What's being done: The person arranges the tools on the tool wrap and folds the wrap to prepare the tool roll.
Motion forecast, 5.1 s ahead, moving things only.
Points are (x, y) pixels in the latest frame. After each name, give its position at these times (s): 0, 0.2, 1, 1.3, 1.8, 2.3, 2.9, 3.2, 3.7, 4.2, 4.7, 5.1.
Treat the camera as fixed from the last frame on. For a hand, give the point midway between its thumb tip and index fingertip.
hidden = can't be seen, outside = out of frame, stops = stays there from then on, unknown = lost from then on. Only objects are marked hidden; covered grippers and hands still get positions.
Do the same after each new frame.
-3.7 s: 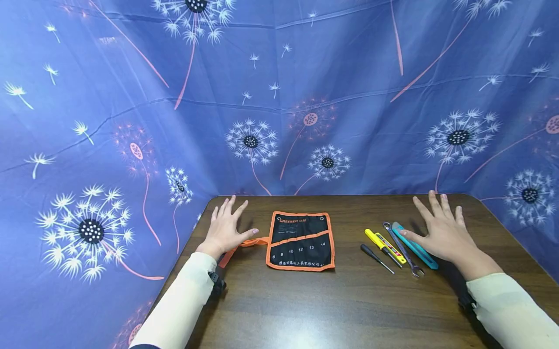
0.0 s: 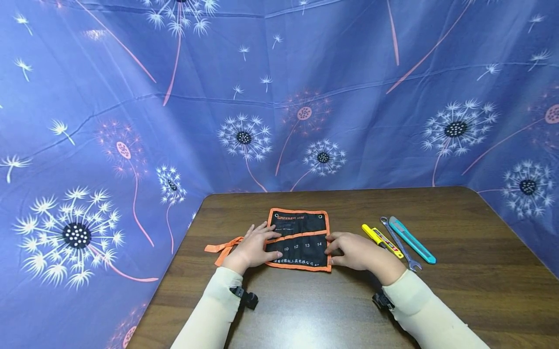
left hand: (286, 246) (285, 246) (279, 240) (280, 247) (282, 247) (286, 250) (286, 246) (291, 249) (297, 258) (291, 252) (289, 251) (300, 254)
right hand: (333, 261) (332, 265) (330, 254) (332, 249) (333, 255) (331, 263) (331, 266) (330, 250) (338, 252) (337, 259) stops

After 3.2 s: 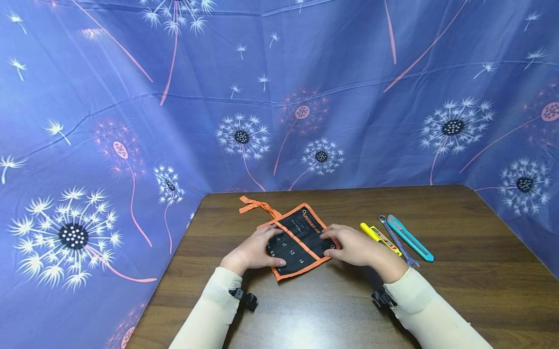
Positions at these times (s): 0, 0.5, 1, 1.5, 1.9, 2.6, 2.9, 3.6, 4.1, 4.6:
left hand: (289, 248) (296, 257) (290, 252) (288, 250) (299, 253) (313, 267) stops
right hand: (328, 249) (336, 251) (336, 258) (334, 259) (335, 255) (336, 257) (336, 257) (335, 257) (338, 246) (355, 228)

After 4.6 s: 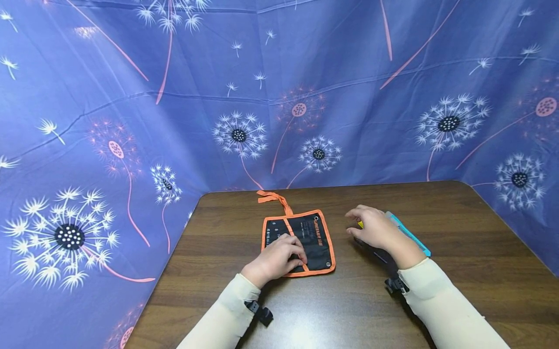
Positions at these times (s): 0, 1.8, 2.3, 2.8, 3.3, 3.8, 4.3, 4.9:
right hand: (353, 225) (413, 231) (418, 234) (424, 232) (425, 228) (428, 230) (420, 230) (423, 234)

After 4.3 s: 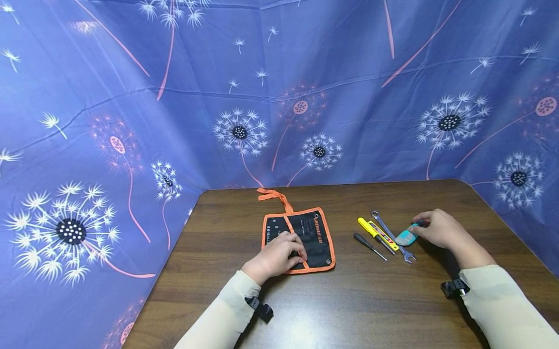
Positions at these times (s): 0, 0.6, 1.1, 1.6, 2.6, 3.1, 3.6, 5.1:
teal utility knife: (410, 235) (416, 232) (416, 231) (417, 231) (405, 222) (392, 218) (376, 214) (334, 236)
right hand: (420, 228) (422, 232) (426, 233) (429, 236) (416, 227) (401, 222) (386, 219) (346, 241)

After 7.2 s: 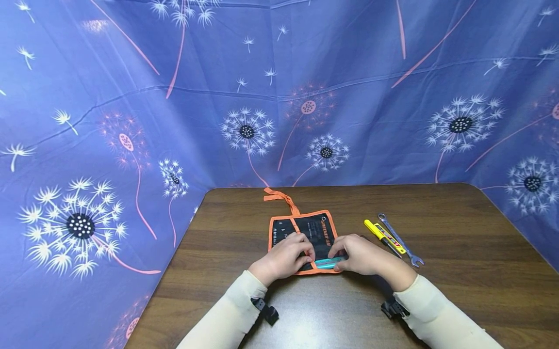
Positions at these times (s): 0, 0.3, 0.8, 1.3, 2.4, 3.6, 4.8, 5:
teal utility knife: (332, 263) (332, 262) (334, 262) (334, 261) (326, 261) (321, 262) stops
right hand: (337, 267) (338, 267) (356, 262) (360, 264) (344, 264) (330, 266) (331, 262) (335, 256)

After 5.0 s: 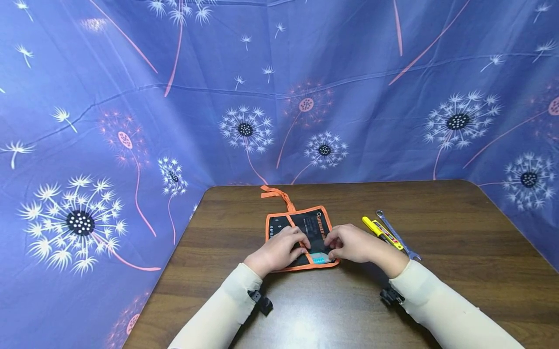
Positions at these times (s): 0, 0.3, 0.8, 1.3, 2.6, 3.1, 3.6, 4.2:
silver combination wrench: (397, 236) (397, 236) (397, 236) (397, 236) (396, 227) stops
right hand: (333, 253) (343, 245) (375, 226) (399, 227) (409, 229) stops

